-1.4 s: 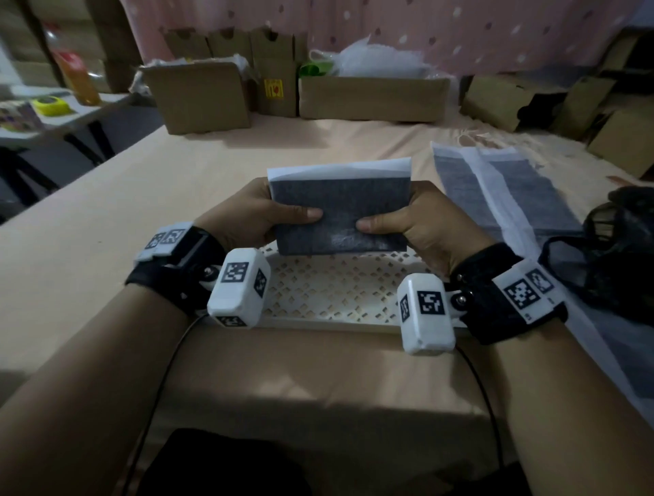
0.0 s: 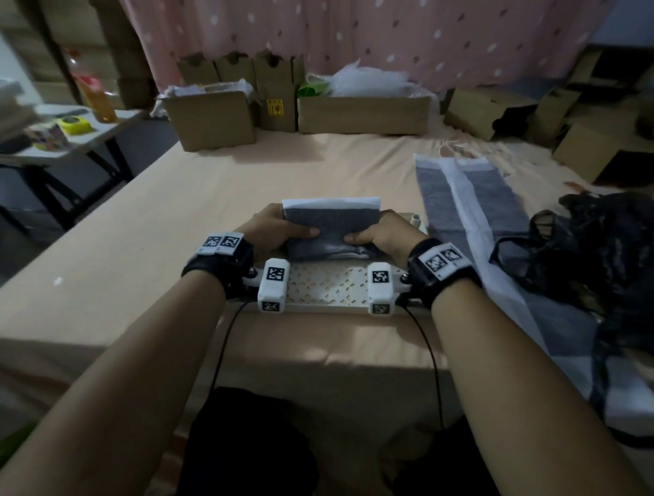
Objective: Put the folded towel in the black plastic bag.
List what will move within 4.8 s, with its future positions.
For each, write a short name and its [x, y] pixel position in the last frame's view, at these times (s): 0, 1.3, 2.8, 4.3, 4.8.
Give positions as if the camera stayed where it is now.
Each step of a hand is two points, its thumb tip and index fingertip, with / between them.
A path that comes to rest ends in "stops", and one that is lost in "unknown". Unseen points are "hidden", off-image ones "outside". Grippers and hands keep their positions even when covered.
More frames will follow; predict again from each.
small gray towel with white edge: [332, 229] outside hidden hidden hidden
black plastic bag: [585, 256] [572, 290] [627, 233] [572, 268] [619, 250]
left hand: [316, 234]/[316, 222] [589, 264]/[569, 256] outside outside outside
right hand: [343, 245]/[348, 237] outside [630, 233]/[599, 214] outside/[648, 203] outside

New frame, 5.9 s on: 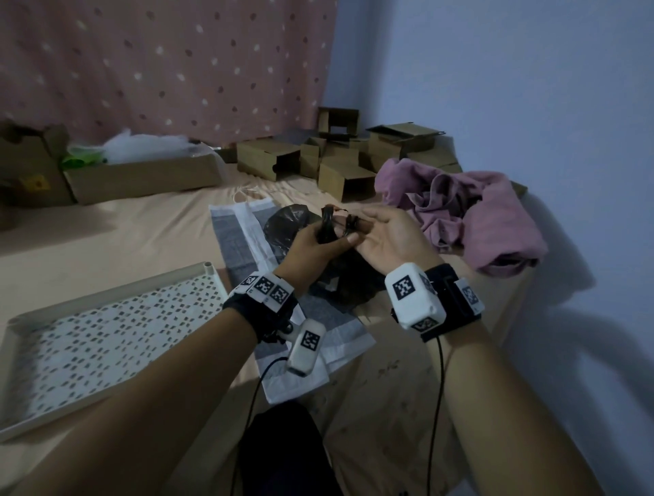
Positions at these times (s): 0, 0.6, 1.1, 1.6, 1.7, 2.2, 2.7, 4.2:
black plastic bag: [332, 261] [332, 256] [326, 258] [323, 250] [319, 250] [319, 248] [327, 262] [328, 266]
left hand: [353, 238]/[354, 231] [338, 227]/[338, 231] [328, 222]/[334, 234] [324, 236]/[318, 248] [321, 253]/[313, 245] [326, 257]/[322, 250] [305, 251]/[311, 244] [300, 236]/[303, 245]
right hand: [362, 214]/[345, 218] [331, 241]/[336, 213] [343, 242]/[344, 234] [341, 231]/[338, 224] [326, 242]/[323, 235] [335, 234]/[332, 230] [343, 263]/[324, 258] [342, 243]/[333, 248]

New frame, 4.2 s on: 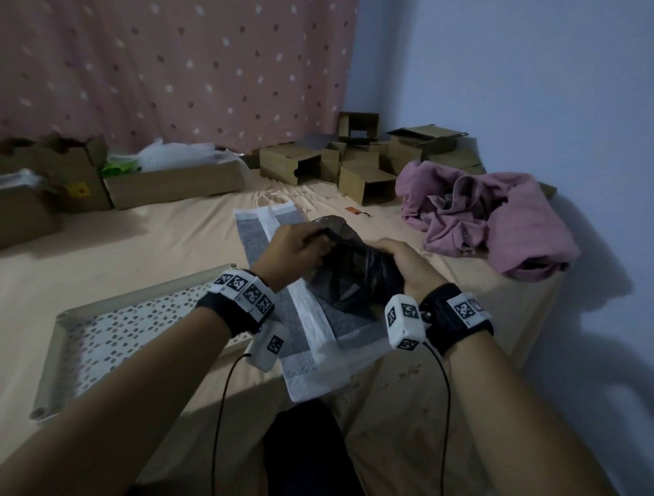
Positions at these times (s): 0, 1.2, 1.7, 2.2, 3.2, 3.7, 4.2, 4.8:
black plastic bag: [349, 268] [338, 262] [339, 268] [339, 270] [336, 274] [337, 274] [340, 274] [370, 267]
left hand: [323, 238]/[325, 247] [351, 246]/[341, 245] [348, 262]/[338, 258] [348, 267]/[338, 259] [345, 273]/[333, 261] [344, 272]/[337, 260] [320, 261]/[313, 245] [363, 271]/[354, 268]
right hand: [363, 245]/[355, 251] [344, 259]/[346, 241] [345, 274]/[344, 256] [343, 277]/[340, 260] [339, 279]/[342, 261] [340, 278]/[341, 261] [343, 267]/[344, 264] [385, 241]/[390, 233]

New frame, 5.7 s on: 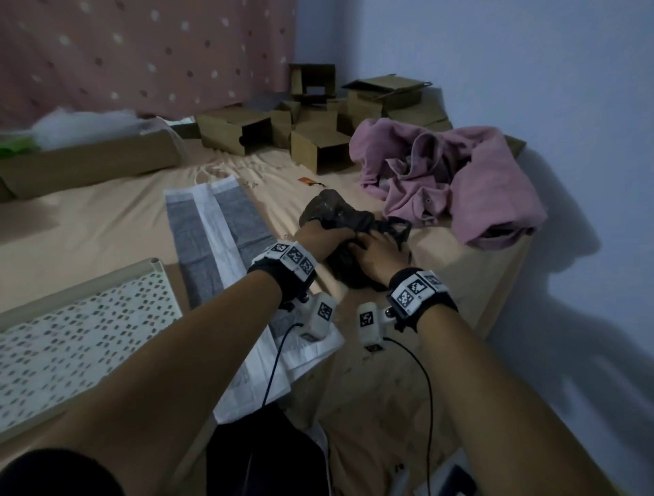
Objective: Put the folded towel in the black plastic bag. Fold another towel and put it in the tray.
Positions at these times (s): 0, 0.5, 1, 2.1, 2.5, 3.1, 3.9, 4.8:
black plastic bag: [349, 233] [344, 234] [340, 253] stops
gray towel with white stripe: [237, 261] [237, 261] [237, 261] [225, 262] [220, 261] [225, 247] [227, 249] [242, 261]
left hand: [355, 229]/[335, 235] [289, 228]/[279, 231] [273, 383]/[262, 313] [206, 333]/[216, 338] [195, 327]/[200, 331] [180, 271]/[189, 263] [162, 219]/[168, 226] [175, 197]/[169, 198]
right hand: [351, 243]/[354, 239] [308, 244]/[318, 246] [284, 349]/[294, 317] [313, 326]/[297, 307] [321, 314]/[309, 322] [284, 248]/[283, 244] [253, 202]/[251, 199] [241, 193]/[241, 189]

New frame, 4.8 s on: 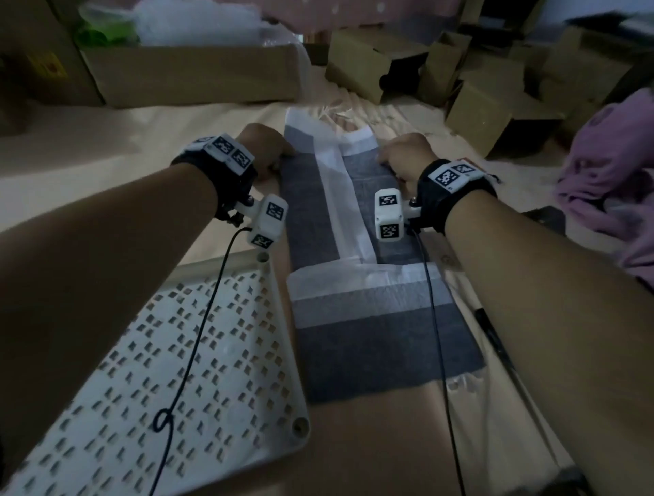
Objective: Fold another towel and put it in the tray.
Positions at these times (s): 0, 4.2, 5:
gray towel with white stripe: [358, 261] [368, 288] outside
left hand: [295, 151]/[289, 151] [404, 198]/[395, 199] outside
right hand: [382, 165]/[386, 160] [442, 291]/[443, 279] [131, 378]/[134, 366]

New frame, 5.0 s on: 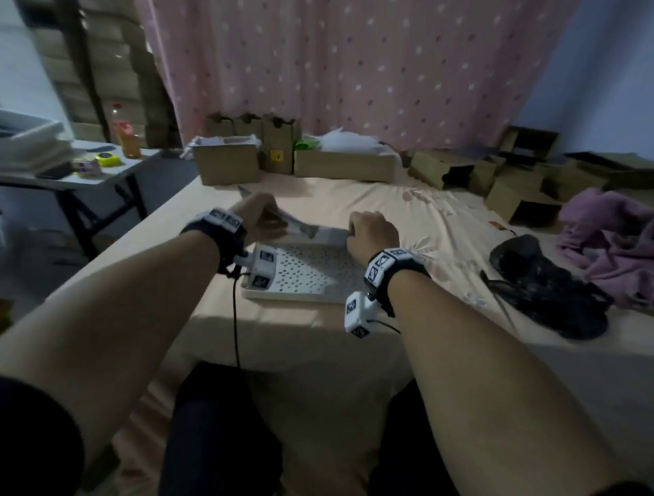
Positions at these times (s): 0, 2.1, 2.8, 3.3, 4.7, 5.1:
gray towel with white stripe: [307, 230] [312, 266] stops
left hand: [278, 211]/[271, 209] [262, 252]/[257, 257] [267, 244]/[259, 246] [239, 266]/[244, 250] [299, 274]/[301, 239] [256, 280]/[261, 281]
right hand: [354, 236]/[355, 234] [364, 254]/[369, 260] [364, 243]/[366, 245] [343, 264]/[359, 248] [347, 257]/[358, 261] [366, 289]/[371, 288]

